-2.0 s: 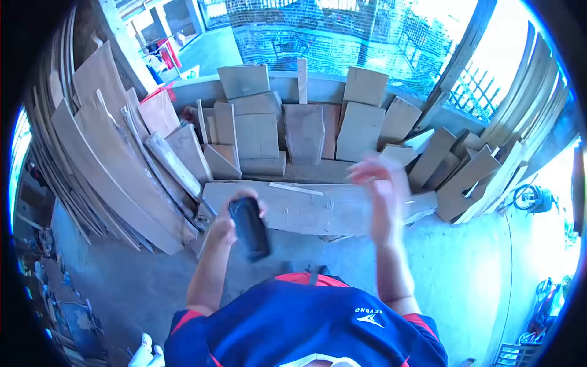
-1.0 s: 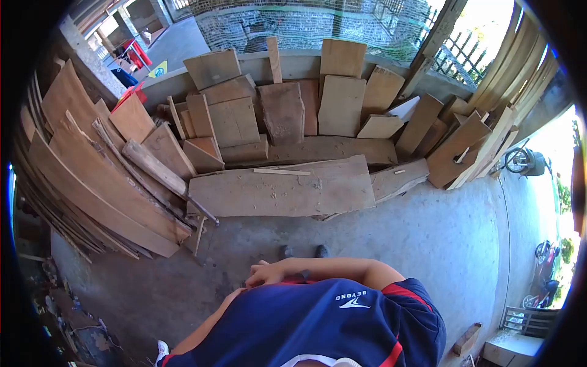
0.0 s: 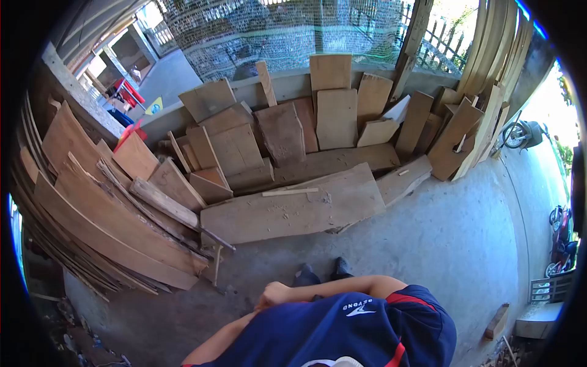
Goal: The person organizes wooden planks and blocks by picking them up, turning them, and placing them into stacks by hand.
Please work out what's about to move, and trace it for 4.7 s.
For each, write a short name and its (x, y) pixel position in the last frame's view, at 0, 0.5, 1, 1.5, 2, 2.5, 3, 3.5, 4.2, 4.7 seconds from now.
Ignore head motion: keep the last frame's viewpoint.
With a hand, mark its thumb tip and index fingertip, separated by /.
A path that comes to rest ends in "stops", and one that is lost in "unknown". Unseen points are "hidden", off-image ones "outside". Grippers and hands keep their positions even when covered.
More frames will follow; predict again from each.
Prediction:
left hand: (267, 305)/(268, 301) (274, 284)/(273, 281) (280, 285)/(278, 283) (281, 303)/(285, 302) (374, 243)/(372, 236) (437, 228)/(433, 222) (451, 195)/(447, 191) (476, 173)/(472, 171) (495, 156)/(492, 153) (485, 122)/(480, 111)
right hand: (261, 309)/(269, 306) (263, 310)/(263, 306) (262, 306)/(263, 302) (276, 298)/(277, 297) (393, 253)/(392, 258) (433, 232)/(431, 236) (465, 188)/(463, 192) (489, 174)/(487, 177) (498, 161)/(498, 164) (497, 136)/(494, 138)

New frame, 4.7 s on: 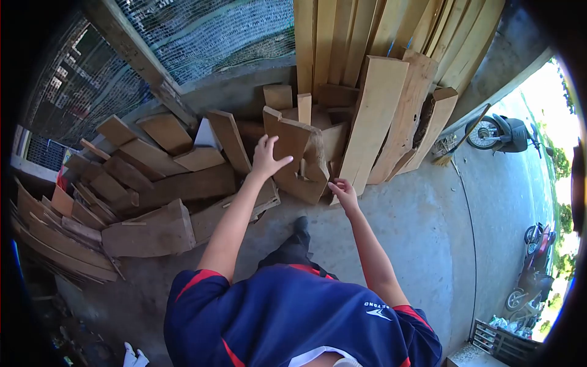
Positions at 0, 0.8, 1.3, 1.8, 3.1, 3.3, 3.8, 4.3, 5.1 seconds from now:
wide wooden slab with a jagged hole: (295, 156) (293, 161) (308, 172) (324, 178) (242, 158) (230, 164) (209, 175) (215, 173) (223, 171)
left hand: (289, 158)/(276, 137) (271, 113)/(267, 117) (298, 130)/(291, 132) (329, 152)/(320, 145) (161, 142)/(155, 140) (156, 153)/(152, 153) (141, 163)/(141, 162) (143, 157)/(142, 157) (170, 172)/(168, 167)
right hand: (331, 183)/(334, 181) (303, 141)/(310, 135) (332, 160)/(337, 154) (353, 181)/(357, 175) (235, 139)/(244, 123) (218, 151)/(226, 140) (195, 165)/(207, 157) (220, 178)/(223, 163) (228, 172)/(232, 165)

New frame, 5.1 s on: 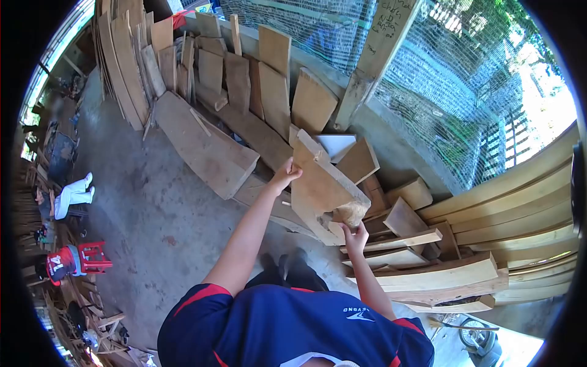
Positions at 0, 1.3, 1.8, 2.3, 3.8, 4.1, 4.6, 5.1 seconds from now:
wide wooden slab with a jagged hole: (323, 191) (208, 115) (214, 73) (242, 68) (269, 82) (269, 79) (269, 84) (269, 84)
left hand: (303, 170)/(302, 156) (151, 95)/(151, 92) (167, 52)/(170, 49) (209, 46)/(208, 44) (210, 99)/(218, 105) (199, 116)/(205, 122) (198, 104)/(200, 107) (204, 136)/(203, 139)
right hand: (343, 225)/(350, 222) (196, 124)/(205, 124) (209, 71)/(218, 71) (242, 66)/(251, 68) (271, 75)/(280, 75) (270, 73)/(281, 71) (224, 153)/(229, 156) (216, 181)/(225, 187)

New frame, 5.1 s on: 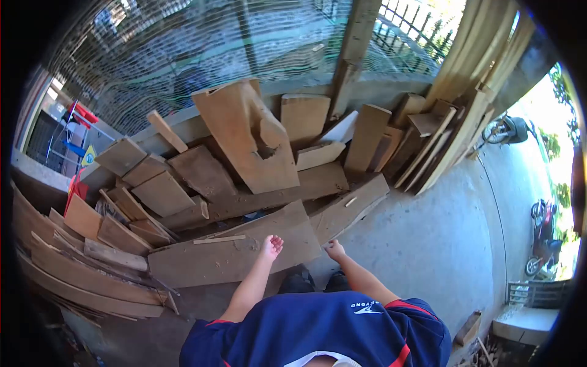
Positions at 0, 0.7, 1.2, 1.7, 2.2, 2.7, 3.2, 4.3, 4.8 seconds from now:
narrow light wooden slat: (426, 147) (426, 147) (426, 147) (426, 147) (424, 144) (436, 161) (435, 167) (403, 169) (358, 136)
left hand: (272, 234)/(275, 237) (355, 227)/(357, 229) (379, 203)/(377, 207) (425, 176)/(420, 176) (453, 114)/(444, 107) (463, 149)/(462, 145) (471, 153)/(466, 151) (409, 263)/(401, 259) (386, 238)/(380, 233)
right hand: (323, 246)/(330, 242) (405, 287)/(406, 288) (402, 269)/(402, 271) (432, 240)/(432, 241) (449, 249)/(447, 252) (455, 213)/(454, 215) (457, 168)/(457, 159) (444, 175)/(440, 174) (396, 137)/(394, 137)

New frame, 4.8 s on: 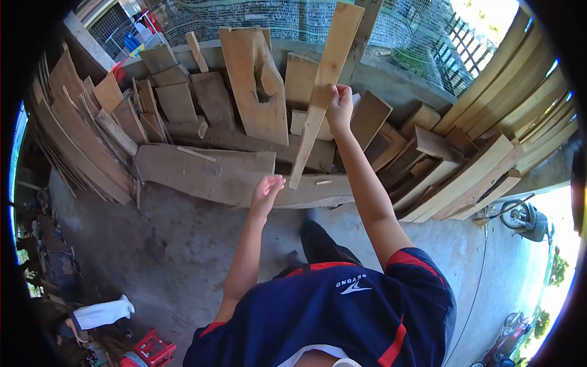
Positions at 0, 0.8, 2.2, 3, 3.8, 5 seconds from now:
narrow light wooden slat: (322, 95) (318, 81) (324, 87) stops
left hand: (279, 180)/(281, 177) (285, 143)/(286, 144) (292, 146)/(295, 148) (317, 243)/(320, 245) (403, 254)/(403, 257) (441, 192)/(440, 195)
right hand: (333, 89)/(335, 90) (325, 74)/(327, 74) (317, 119)/(321, 122) (361, 225)/(357, 226) (418, 263)/(419, 260) (433, 222)/(429, 222)

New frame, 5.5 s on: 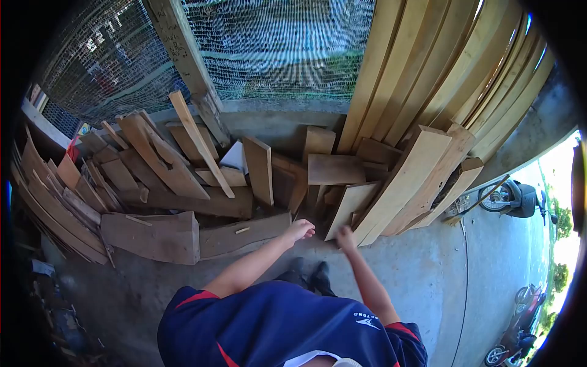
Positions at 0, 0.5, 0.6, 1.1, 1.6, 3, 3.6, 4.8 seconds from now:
long thick pale wooden plank: (405, 185) (405, 185) (405, 185) (398, 185) (397, 191) (421, 242) (425, 252) (413, 245)
left hand: (313, 225)/(314, 229) (315, 227)/(316, 230) (318, 226)/(321, 228) (317, 232)/(320, 234) (328, 237)/(331, 238) (354, 254)/(355, 257) (456, 251)/(453, 230) (454, 267)/(449, 252)
right hand: (335, 230)/(339, 228) (429, 150)/(443, 140) (429, 147)/(441, 131) (420, 144)/(422, 124) (420, 157)/(424, 136) (462, 233)/(475, 217) (471, 250)/(485, 240) (459, 262)/(452, 255)

